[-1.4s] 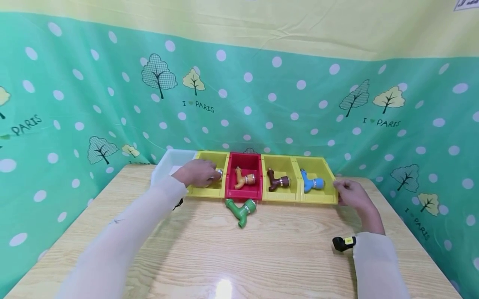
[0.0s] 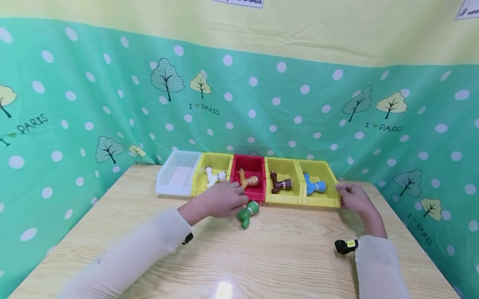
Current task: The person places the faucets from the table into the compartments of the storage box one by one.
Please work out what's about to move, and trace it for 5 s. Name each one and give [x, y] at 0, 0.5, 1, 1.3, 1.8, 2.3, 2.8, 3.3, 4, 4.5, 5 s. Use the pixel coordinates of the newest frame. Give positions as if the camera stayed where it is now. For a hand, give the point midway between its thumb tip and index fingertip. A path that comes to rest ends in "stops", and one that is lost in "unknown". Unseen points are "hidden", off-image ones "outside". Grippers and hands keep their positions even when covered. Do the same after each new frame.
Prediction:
green plastic faucet: [245, 213] [247, 212] [247, 212] [247, 213] [248, 215] [239, 202] [214, 186] [190, 173] [182, 170] [183, 170] [186, 172]
left hand: [239, 209] [248, 225] [250, 226] [250, 227] [245, 230] [233, 217] [211, 200] [185, 186] [176, 182] [178, 182] [180, 183]

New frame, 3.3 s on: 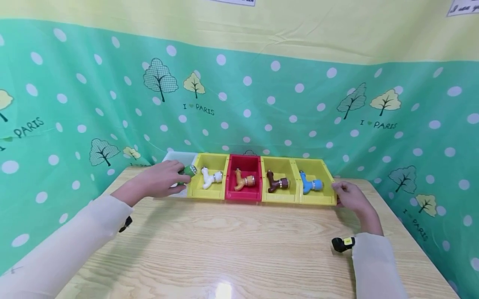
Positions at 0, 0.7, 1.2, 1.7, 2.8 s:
left hand: [180, 188] [171, 183] [173, 183] [175, 185] [180, 183]

